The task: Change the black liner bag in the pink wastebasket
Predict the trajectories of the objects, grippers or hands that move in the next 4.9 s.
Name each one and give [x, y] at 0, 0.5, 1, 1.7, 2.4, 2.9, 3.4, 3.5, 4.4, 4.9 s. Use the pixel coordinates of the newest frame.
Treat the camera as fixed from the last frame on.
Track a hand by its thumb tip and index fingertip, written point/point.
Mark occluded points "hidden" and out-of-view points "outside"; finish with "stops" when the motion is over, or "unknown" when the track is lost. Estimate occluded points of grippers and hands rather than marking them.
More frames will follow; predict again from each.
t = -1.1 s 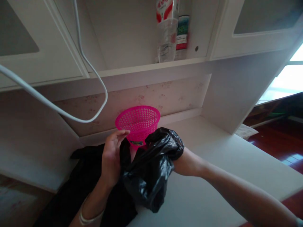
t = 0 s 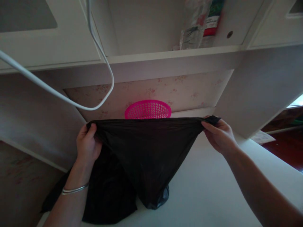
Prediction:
filled black trash bag: [151, 159] [151, 160] [150, 161] [152, 172] [155, 178] [153, 188] [153, 191] [155, 192] [158, 194] [166, 196]
left hand: [97, 123]/[94, 123] [102, 136]/[107, 122] [82, 129]/[83, 126] [119, 138]/[125, 139] [142, 143]/[138, 139] [157, 167]/[156, 152] [154, 158]/[157, 157] [156, 162]/[158, 160] [157, 167]/[161, 164] [162, 172]/[168, 162]
right hand: [201, 122]/[205, 119] [197, 128]/[190, 119] [228, 111]/[218, 112] [180, 137]/[172, 135] [162, 148]/[159, 142] [154, 152]/[148, 143] [154, 147]/[150, 144] [149, 148]/[147, 151] [163, 143]/[164, 139] [152, 146]/[151, 149]

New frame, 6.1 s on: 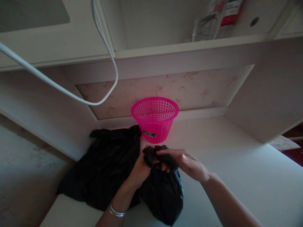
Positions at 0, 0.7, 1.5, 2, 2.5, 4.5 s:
filled black trash bag: [163, 189] [162, 191] [162, 191] [163, 186] [166, 189] [215, 143]
left hand: [161, 155]/[158, 152] [158, 164]/[160, 163] [156, 169]/[164, 165] [156, 194]/[160, 194] [161, 153]/[164, 153] unknown
right hand: [173, 155]/[156, 154] [165, 159]/[157, 153] [164, 152]/[159, 147] [170, 137]/[168, 138] [172, 157]/[165, 146] [214, 137]/[220, 128]

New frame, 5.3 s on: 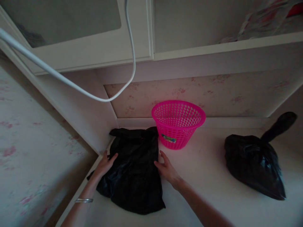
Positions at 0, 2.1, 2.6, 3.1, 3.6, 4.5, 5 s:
empty black liner bag: [133, 169] hidden [162, 135] [164, 133] [166, 142] [183, 136] [179, 138]
pink plastic wastebasket: [178, 124] [195, 148] [206, 158] stops
right hand: [153, 160]/[156, 151] [203, 159]/[192, 145] [188, 111]/[184, 116] [191, 123]/[183, 111] [191, 131]/[184, 132] [238, 131]/[233, 124] [220, 129]/[214, 126]

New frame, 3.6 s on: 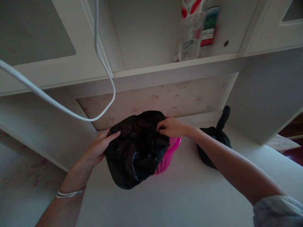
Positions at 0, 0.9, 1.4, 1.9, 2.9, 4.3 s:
empty black liner bag: [137, 149] [150, 140] [152, 142] [152, 143] [155, 153] [155, 146]
left hand: [123, 133]/[123, 131] [120, 137]/[121, 136] [124, 140]/[126, 137] [128, 126]/[129, 126] [132, 139]/[131, 139] [164, 193]/[160, 176]
right hand: [162, 133]/[158, 135] [188, 128]/[188, 123] [183, 128]/[181, 126] [172, 120]/[169, 120] [173, 132]/[171, 132] [166, 180]/[165, 171]

